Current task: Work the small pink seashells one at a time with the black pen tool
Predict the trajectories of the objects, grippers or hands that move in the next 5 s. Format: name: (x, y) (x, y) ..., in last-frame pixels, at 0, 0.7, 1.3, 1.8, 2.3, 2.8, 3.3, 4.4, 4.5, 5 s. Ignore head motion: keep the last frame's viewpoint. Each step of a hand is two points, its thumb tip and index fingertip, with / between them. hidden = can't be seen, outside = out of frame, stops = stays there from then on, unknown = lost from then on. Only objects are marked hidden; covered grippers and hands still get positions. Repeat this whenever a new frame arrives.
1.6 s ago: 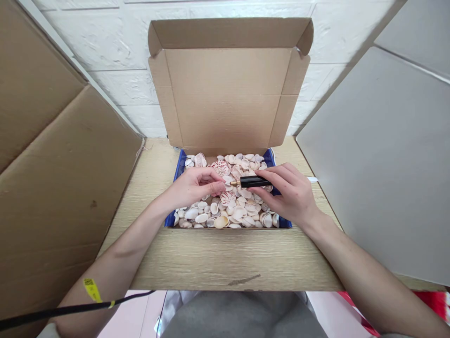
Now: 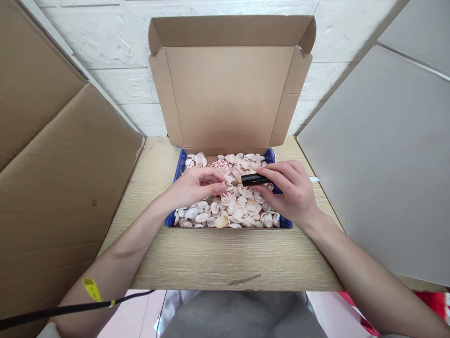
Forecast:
black pen tool with brass tip: (258, 178) (258, 181) (258, 181) (259, 179) (257, 183) (254, 189) (253, 188) (253, 187) (254, 186) (259, 178)
small pale pink seashell: (227, 183) (227, 181) (227, 180) (225, 178) (221, 178) (225, 187) (227, 185) (230, 184) (229, 180) (225, 171)
left hand: (230, 187)/(227, 186) (229, 185)/(227, 185) (228, 183)/(226, 183) (228, 177)/(230, 176) (227, 183)/(225, 176) (232, 195)/(227, 186) (233, 191)/(232, 182) (232, 188)/(233, 181) (231, 185)/(231, 178) (227, 174)/(227, 166)
right hand: (255, 183)/(256, 173) (254, 186)/(254, 175) (251, 187)/(256, 177) (252, 185)/(257, 175) (250, 189)/(253, 179) (248, 197)/(247, 185) (248, 195)/(245, 182) (248, 195)/(246, 182) (248, 193)/(248, 181) (252, 185)/(254, 173)

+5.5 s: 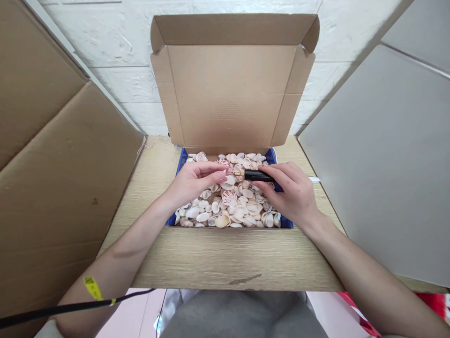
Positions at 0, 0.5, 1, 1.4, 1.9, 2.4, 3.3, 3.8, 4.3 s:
small pale pink seashell: (228, 173) (230, 178) (230, 181) (227, 180) (229, 181) (229, 184) (228, 179) (227, 178) (230, 181)
left hand: (230, 174)/(231, 168) (231, 178)/(233, 172) (232, 181)/(234, 177) (231, 181)/(231, 177) (233, 181)/(233, 179) (234, 186)/(232, 183) (231, 182)/(232, 174) (231, 180)/(232, 175) (231, 184)/(234, 182)

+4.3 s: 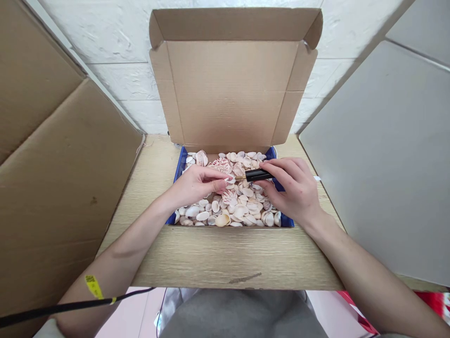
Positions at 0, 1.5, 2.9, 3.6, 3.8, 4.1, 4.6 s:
black pen tool with brass tip: (262, 174) (259, 179) (259, 180) (257, 182) (257, 183) (258, 181) (255, 184)
right hand: (258, 179)/(259, 167) (255, 185)/(251, 169) (259, 183)/(254, 174) (256, 187)/(253, 177) (258, 184)/(253, 178) (256, 184)/(255, 174) (250, 190)/(251, 176)

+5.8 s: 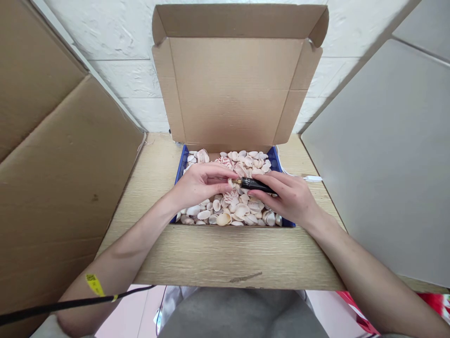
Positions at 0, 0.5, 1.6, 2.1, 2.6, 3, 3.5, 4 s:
black pen tool with brass tip: (257, 185) (256, 185) (256, 182) (259, 181) (263, 175) stops
small pale pink seashell: (231, 182) (231, 179) (231, 179) (225, 170) (225, 171) (226, 171) (226, 171) (231, 175)
left hand: (236, 189)/(240, 179) (234, 185)/(239, 172) (237, 183)/(238, 176) (232, 172)/(233, 169) (232, 171)/(232, 166) (231, 172)/(232, 167) (233, 173)/(232, 168) (233, 177)/(233, 172)
right hand: (251, 191)/(252, 178) (251, 192)/(251, 178) (251, 190)/(252, 176) (254, 187)/(256, 175) (256, 181)/(258, 170) stops

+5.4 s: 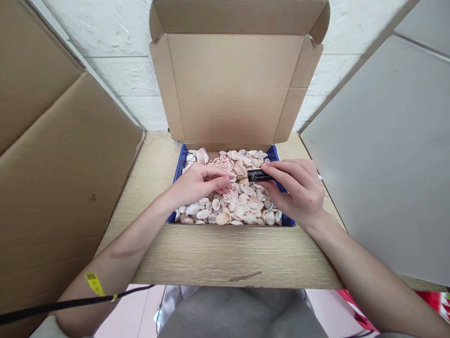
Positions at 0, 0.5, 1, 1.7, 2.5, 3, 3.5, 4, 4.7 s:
black pen tool with brass tip: (264, 175) (262, 178) (263, 176) (263, 177) (259, 184) (258, 182) (258, 184) (257, 186) (256, 187)
left hand: (234, 180)/(235, 181) (233, 178)/(234, 177) (233, 181)/(235, 182) (232, 181)/(235, 180) (235, 188)/(237, 180) (236, 188)/(240, 180) (235, 190)/(241, 178) stops
right hand: (261, 179)/(261, 170) (255, 184)/(256, 173) (258, 181)/(261, 171) (257, 183)/(258, 171) (252, 190)/(255, 178) (255, 189)/(255, 176) (253, 190)/(254, 177) (251, 193)/(252, 180) (250, 194)/(252, 180)

